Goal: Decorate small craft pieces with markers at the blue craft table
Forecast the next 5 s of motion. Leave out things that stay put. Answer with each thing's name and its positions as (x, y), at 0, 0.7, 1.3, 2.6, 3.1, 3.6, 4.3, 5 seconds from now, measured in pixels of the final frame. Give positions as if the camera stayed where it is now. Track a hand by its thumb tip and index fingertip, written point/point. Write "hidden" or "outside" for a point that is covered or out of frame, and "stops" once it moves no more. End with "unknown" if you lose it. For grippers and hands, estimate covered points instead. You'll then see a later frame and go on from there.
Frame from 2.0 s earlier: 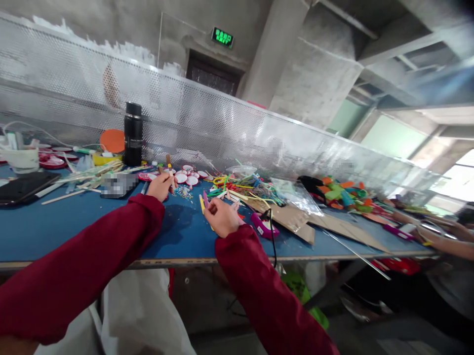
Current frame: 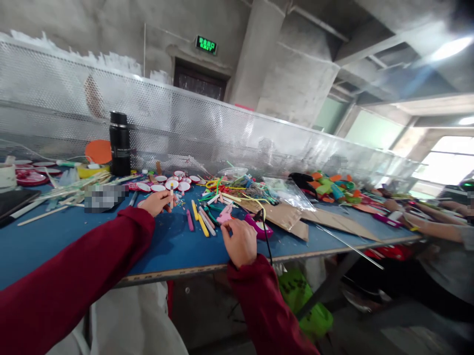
white marker with blue end: hidden hidden hidden hidden hidden (156, 167) (188, 192) (201, 185)
left hand: (176, 198)/(176, 200) (168, 193)/(168, 195) (172, 197)/(174, 200) unknown
right hand: (225, 225)/(224, 228) (226, 227)/(224, 228) (225, 226)/(225, 228) (77, 164)/(84, 160) (72, 181)/(78, 175) (170, 145)/(173, 146) (198, 181)/(200, 183) (212, 172)/(209, 182)

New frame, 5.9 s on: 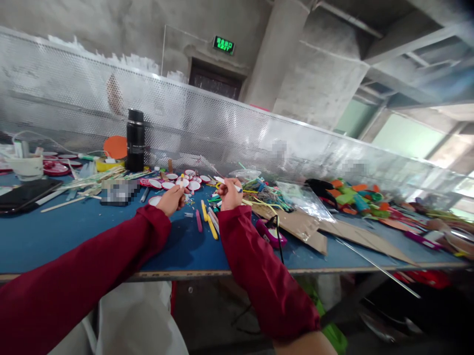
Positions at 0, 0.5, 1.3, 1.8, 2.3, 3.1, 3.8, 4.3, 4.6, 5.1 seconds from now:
white marker with blue end: (227, 183) (204, 199) (207, 200) (200, 201) stops
left hand: (186, 187)/(189, 192) (193, 193)/(193, 198) (192, 194)/(191, 199) (193, 197)/(190, 204) stops
right hand: (226, 177)/(227, 182) (197, 193)/(199, 195) (200, 193)/(201, 195) (196, 195)/(197, 199) stops

